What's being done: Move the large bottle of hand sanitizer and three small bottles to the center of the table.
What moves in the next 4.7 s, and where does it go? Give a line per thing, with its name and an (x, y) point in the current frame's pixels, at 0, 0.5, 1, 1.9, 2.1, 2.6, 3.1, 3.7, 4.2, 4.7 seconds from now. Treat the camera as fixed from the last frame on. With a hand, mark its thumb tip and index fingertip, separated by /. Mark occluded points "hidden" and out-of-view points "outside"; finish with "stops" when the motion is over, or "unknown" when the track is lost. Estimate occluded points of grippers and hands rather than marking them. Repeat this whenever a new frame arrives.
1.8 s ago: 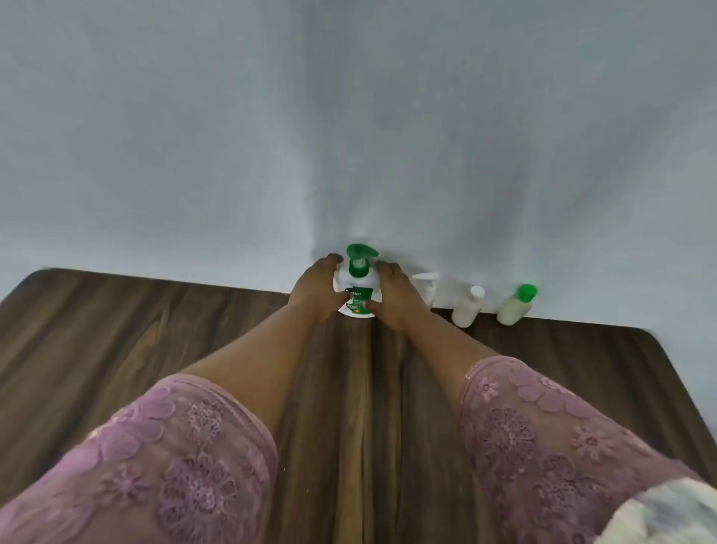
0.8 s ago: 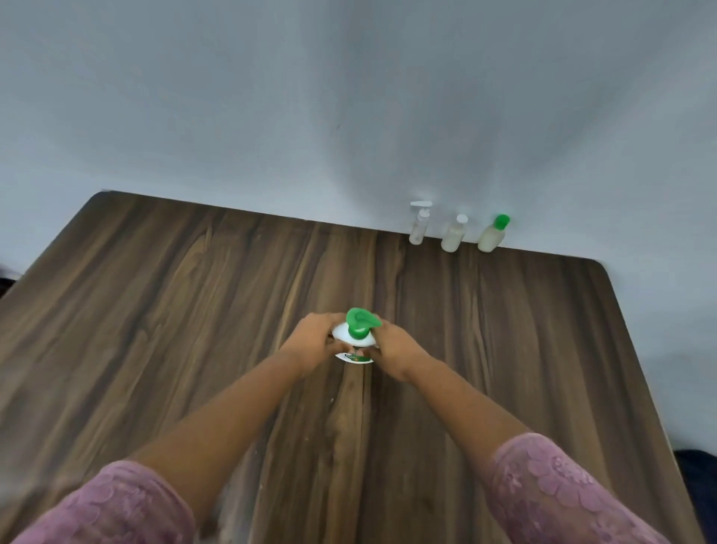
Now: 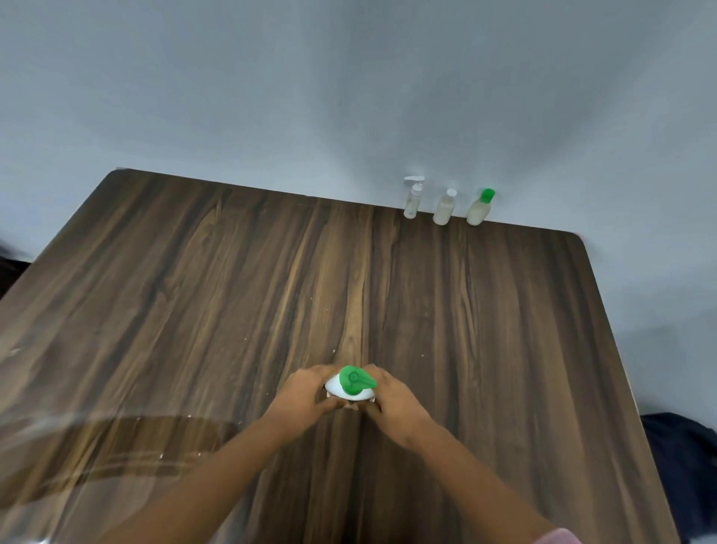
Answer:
small clear bottle with white pump: (413, 200) (413, 200) (413, 200) (423, 225) (425, 269) (409, 411) (402, 420) stops
small bottle with white cap: (445, 209) (445, 209) (445, 209) (445, 209) (445, 209) (445, 209) (445, 209) (445, 209) (450, 213) (475, 353)
left hand: (352, 398)/(351, 371) (344, 415)/(345, 359) (366, 253)/(367, 231) (394, 248)/(412, 235) (392, 284)/(413, 277) (401, 351)/(418, 349) (402, 358)/(412, 362) (423, 223)/(427, 209) (442, 219)/(446, 209) (468, 343)/(471, 347)
right hand: (355, 398)/(354, 378) (392, 404)/(378, 354) (414, 263)/(416, 246) (416, 234)/(420, 230) (415, 279)/(419, 272) (395, 417)/(398, 399) (415, 441)/(408, 392) (443, 234)/(458, 225) (444, 220)/(455, 213) (465, 367)/(477, 346)

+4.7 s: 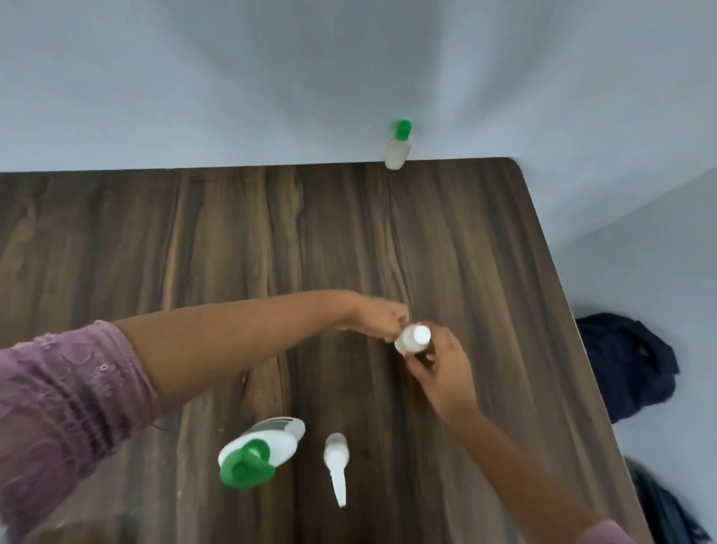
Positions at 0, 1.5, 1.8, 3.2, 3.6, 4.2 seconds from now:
small bottle with white cap: (412, 340) hidden hidden (382, 489) stops
small clear oval bottle (green-capped): (397, 153) (397, 153) (397, 153) (412, 472) (377, 520) outside
green bottle cap: (403, 130) (403, 130) (403, 130) (427, 481) (388, 531) outside
left hand: (399, 344)/(404, 343) (378, 198)/(379, 175) (377, 182)/(376, 156) (326, 356)/(347, 368) (217, 432)/(231, 371) outside
right hand: (404, 358)/(414, 330) (411, 238)/(420, 209) (386, 165)/(415, 148) (400, 475)/(407, 460) unknown

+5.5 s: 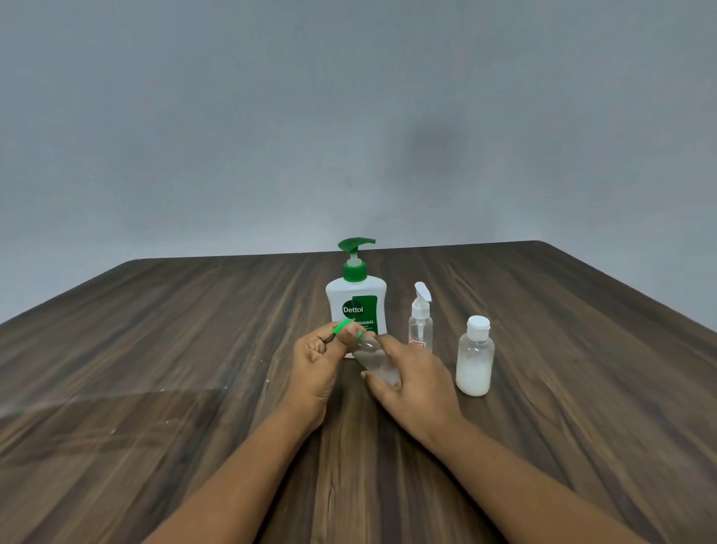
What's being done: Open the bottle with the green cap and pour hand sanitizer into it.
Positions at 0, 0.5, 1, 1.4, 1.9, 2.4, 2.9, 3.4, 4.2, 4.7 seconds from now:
large white Dettol pump bottle: (357, 307) (357, 307) (357, 307) (357, 307) (357, 307) (357, 307) (360, 316) (361, 357) stops
small clear oval bottle (green-capped): (376, 360) (385, 354) (381, 350) (372, 356) (391, 336) (389, 337) (405, 326) (421, 317) (420, 307) (428, 305)
green bottle cap: (346, 329) (352, 332) (349, 330) (323, 336) (299, 333) (306, 355) stops
left hand: (357, 326)/(368, 331) (359, 332)/(359, 318) (353, 325)/(356, 321) (347, 314)/(314, 359) (308, 332)/(295, 328) (328, 337)/(293, 308) (374, 305)/(343, 256) (382, 330)/(331, 263) (346, 288)/(351, 265) (363, 257)/(354, 270)
right hand: (365, 370)/(364, 337) (384, 360)/(375, 335) (379, 356)/(375, 333) (374, 363)/(369, 339) (380, 343)/(380, 325) (377, 345)/(378, 337) (392, 331)/(392, 311) (406, 319)/(424, 289) (423, 322)/(437, 297) (446, 313)/(454, 287)

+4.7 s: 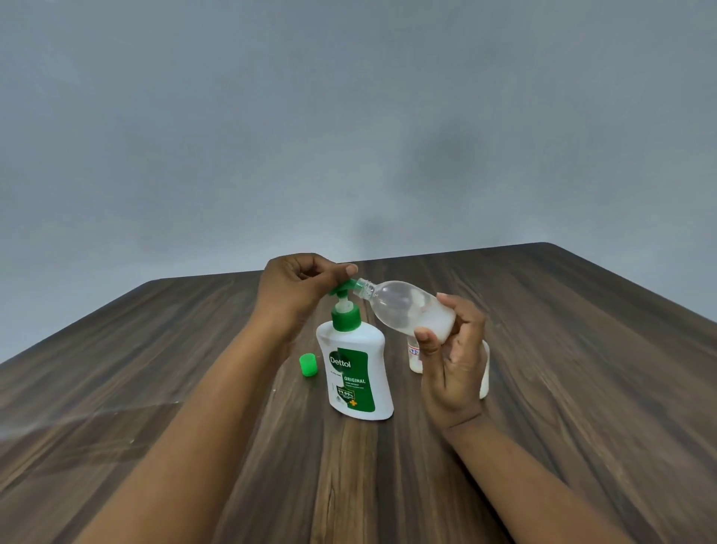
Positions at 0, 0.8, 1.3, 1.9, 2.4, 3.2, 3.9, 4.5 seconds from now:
right hand: (431, 318)/(441, 292) (409, 333)/(428, 304) (420, 333)/(428, 302) (418, 334)/(429, 300) (420, 336)/(428, 305) (411, 337)/(433, 304) (415, 332)/(432, 299) (415, 334)/(433, 301)

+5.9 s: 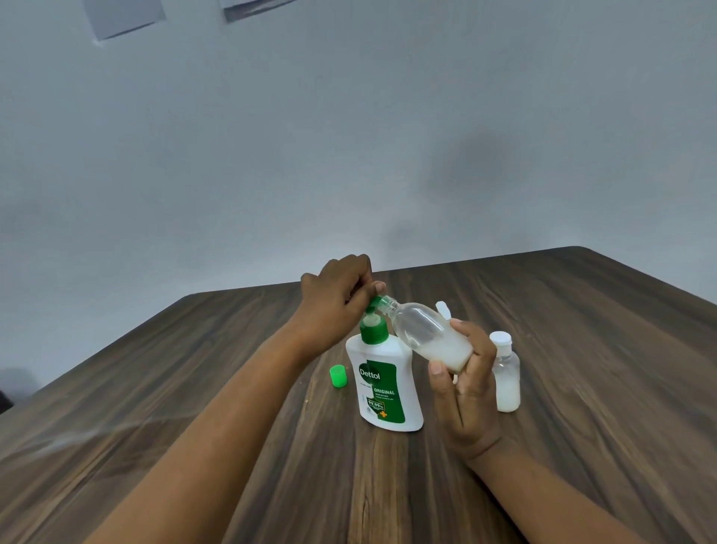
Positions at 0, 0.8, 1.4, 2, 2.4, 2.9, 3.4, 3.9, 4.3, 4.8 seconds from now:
small clear oval bottle (green-capped): (431, 335) (431, 335) (430, 336) (429, 337) (431, 345) (422, 347) (418, 347) (420, 351) (421, 357) (418, 348)
left hand: (378, 278)/(363, 296) (383, 278)/(363, 289) (384, 280)/(365, 293) (383, 284)/(364, 296) (388, 291)/(365, 304) (387, 284)/(366, 295) (387, 282)/(364, 292) (386, 284)/(363, 300) (389, 294)/(364, 304) (382, 284)/(363, 297)
right hand: (440, 352)/(453, 319) (438, 349)/(446, 321) (438, 348)/(455, 316) (435, 349)/(447, 321) (427, 363)/(449, 334) (413, 365)/(436, 333) (413, 362)/(431, 334) (414, 365)/(432, 336) (412, 370)/(431, 340) (409, 364)/(435, 338)

